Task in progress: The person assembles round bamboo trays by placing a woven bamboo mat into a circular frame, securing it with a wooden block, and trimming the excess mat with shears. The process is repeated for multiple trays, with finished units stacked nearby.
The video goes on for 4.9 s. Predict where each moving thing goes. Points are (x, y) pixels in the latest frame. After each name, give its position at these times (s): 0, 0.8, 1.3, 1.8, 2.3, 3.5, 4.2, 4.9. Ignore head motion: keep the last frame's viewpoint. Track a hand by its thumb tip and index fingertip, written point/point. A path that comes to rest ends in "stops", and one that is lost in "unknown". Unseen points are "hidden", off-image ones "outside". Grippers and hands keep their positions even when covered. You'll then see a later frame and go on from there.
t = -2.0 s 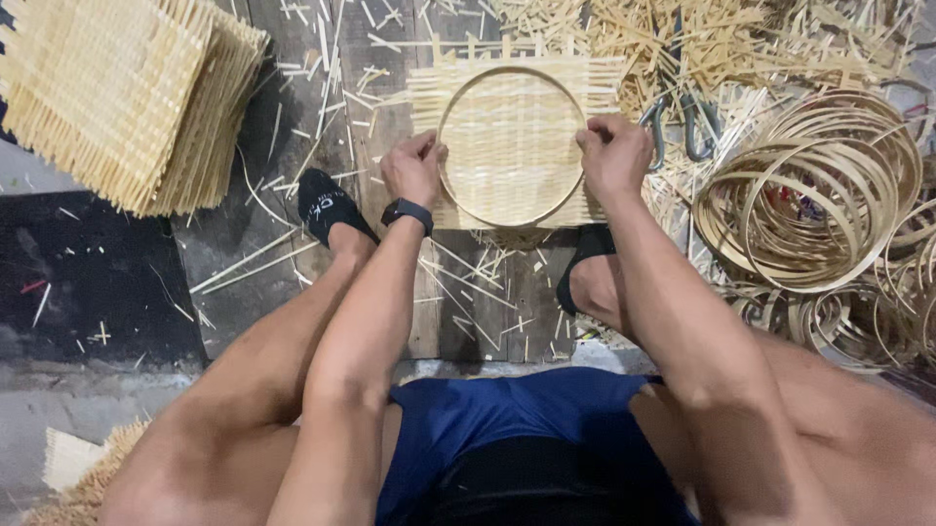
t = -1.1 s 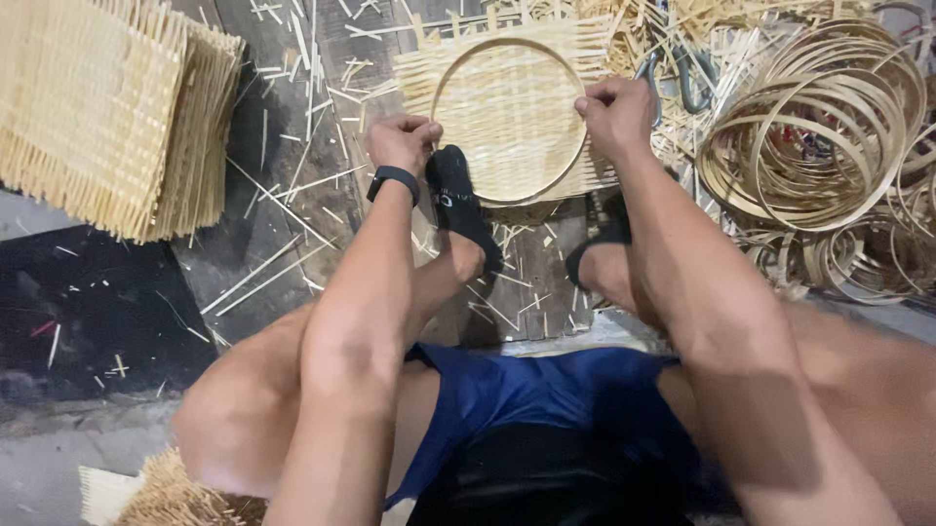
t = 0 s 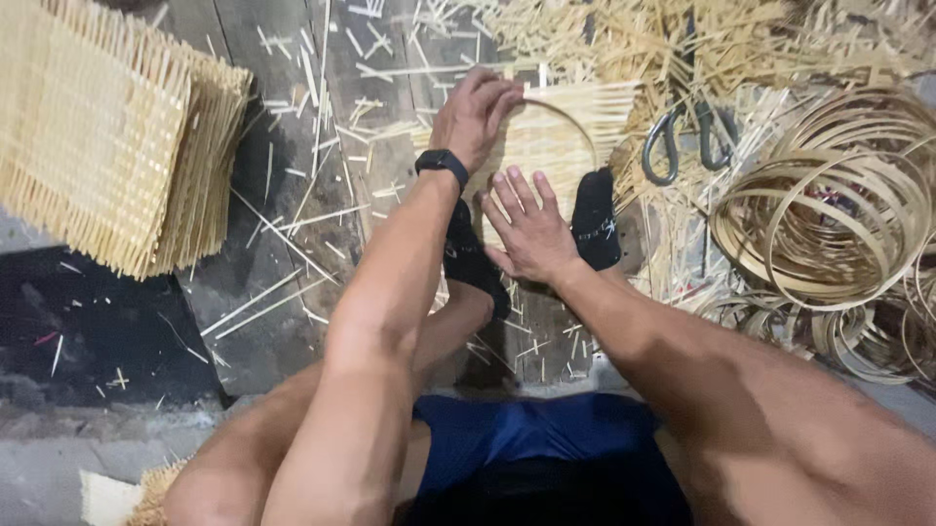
woven bamboo mat: (538, 158) (521, 177) (516, 175) (516, 181) (526, 168) (515, 162) (518, 172) (523, 183)
round wooden block: hidden hidden hidden hidden hidden (515, 158) (516, 171) (524, 180)
large metal shears: (687, 102) (687, 102) (687, 102) (687, 102) (687, 102) (674, 134) (607, 142) (594, 139)
left hand: (517, 96)/(516, 87) (518, 83)/(509, 98) (522, 79)/(507, 87) (445, 126)/(443, 142) (508, 116)/(481, 73) (548, 197)/(492, 116) (556, 193)/(507, 131) (554, 215)/(531, 137)
right hand: (487, 252)/(485, 193) (542, 89)/(547, 107) (538, 83)/(543, 104) (454, 102)/(477, 101) (572, 23)/outside (648, 175)/(661, 161) (626, 160)/(651, 141) (611, 152)/(643, 136)

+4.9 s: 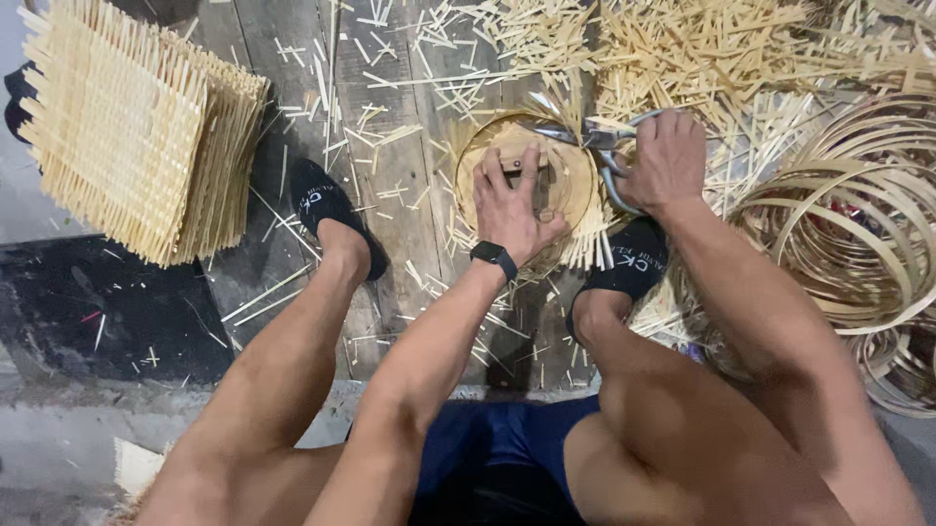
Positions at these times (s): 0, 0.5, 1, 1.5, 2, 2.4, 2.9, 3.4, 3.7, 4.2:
large metal shears: (603, 143) (608, 138) (607, 147) (642, 143) (626, 155) (615, 145) (626, 133) (609, 141) (596, 135) (598, 139)
left hand: (558, 220)/(533, 141) (539, 240)/(547, 155) (562, 177)/(492, 144) (571, 202)/(519, 139) (564, 224)/(545, 150) (547, 233)/(552, 160) (561, 194)/(494, 150) (561, 211)/(525, 142) (552, 225)/(547, 149) (556, 225)/(536, 155)
right hand: (622, 157)/(657, 141) (609, 168)/(659, 127) (626, 163)/(656, 151) (639, 168)/(688, 134) (647, 169)/(675, 158) (635, 157)/(669, 149) (645, 152)/(678, 144) (638, 157)/(661, 147) (633, 146)/(656, 136) (635, 153)/(652, 142)

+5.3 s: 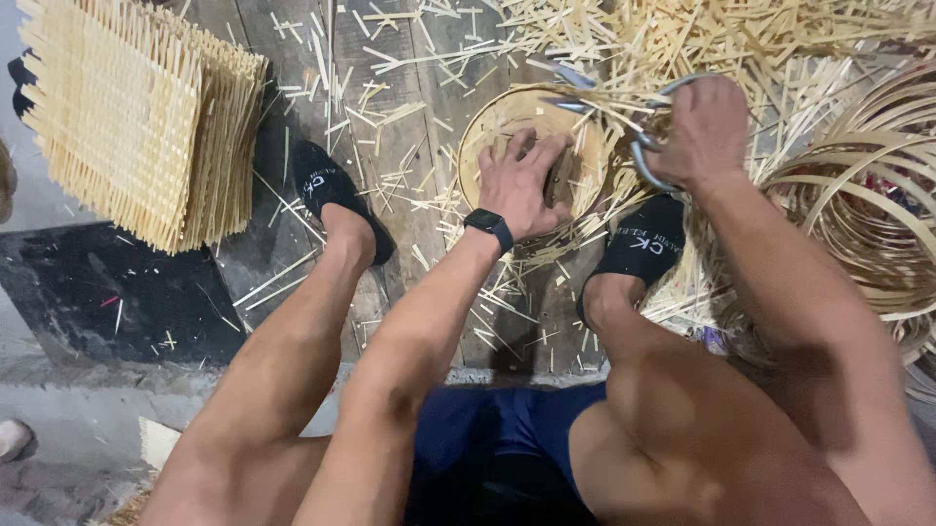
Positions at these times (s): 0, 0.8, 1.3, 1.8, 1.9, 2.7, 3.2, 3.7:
woven bamboo mat: (534, 161) (527, 166) (526, 175) (528, 176) (531, 182) (521, 165) (525, 165) (542, 181)
round wooden block: (534, 162) (527, 166) (526, 175) (528, 176) (531, 182) (521, 165) (523, 171) (541, 189)
large metal shears: (626, 111) (622, 115) (618, 118) (619, 108) (603, 118) (750, 164) (712, 50) (698, 73)
left hand: (559, 211)/(564, 139) (548, 215)/(565, 175) (551, 222)/(557, 205) (558, 223)/(561, 210) (554, 232)/(555, 220) (563, 173)/(549, 154) (518, 99)/(505, 78) (573, 102)/(559, 93)
right hand: (645, 131)/(682, 106) (653, 141)/(675, 99) (657, 135)/(668, 122) (654, 138)/(685, 114) (639, 134)/(669, 114) (731, 173)/(757, 168) (703, 100)/(737, 77) (593, 156)/(603, 160)

